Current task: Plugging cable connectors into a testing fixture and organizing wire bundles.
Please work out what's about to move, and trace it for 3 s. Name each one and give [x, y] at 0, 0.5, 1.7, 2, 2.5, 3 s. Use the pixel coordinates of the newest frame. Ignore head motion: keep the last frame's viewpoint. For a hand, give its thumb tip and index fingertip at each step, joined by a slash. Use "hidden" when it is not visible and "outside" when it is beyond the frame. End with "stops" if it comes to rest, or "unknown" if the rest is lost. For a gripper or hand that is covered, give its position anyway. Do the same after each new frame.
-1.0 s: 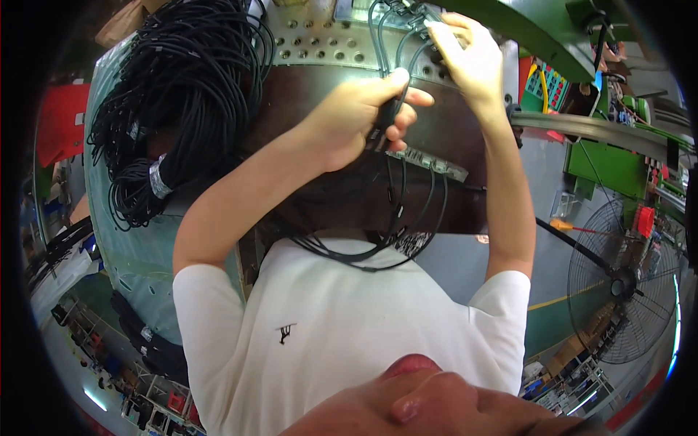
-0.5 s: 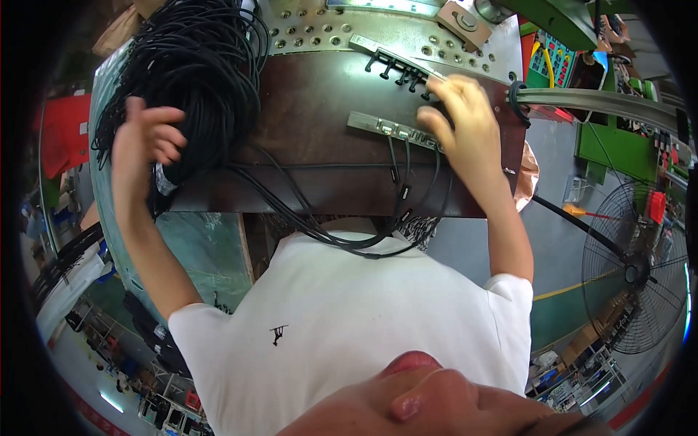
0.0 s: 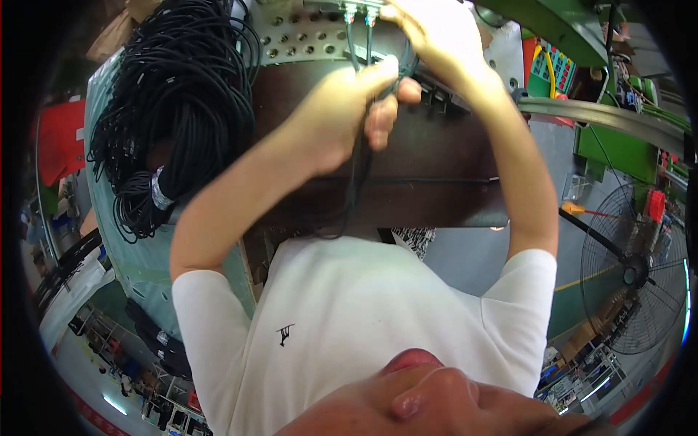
metal fixture bar with connector slots: [360, 8] [391, 4] [396, 10] [394, 8] [393, 11] [383, 3]
black cable bunch with metal connectors: [363, 136] [346, 132] stops
left hand: [398, 60]/[419, 97] outside [343, 6]/[343, 5] [355, 5]/[353, 3] [355, 2]/[349, 2] [342, 20]/outside
right hand: [405, 16]/[404, 5] outside [426, 7]/[439, 3] [429, 6]/[443, 5] [429, 6]/[440, 6] [456, 39]/[469, 21]

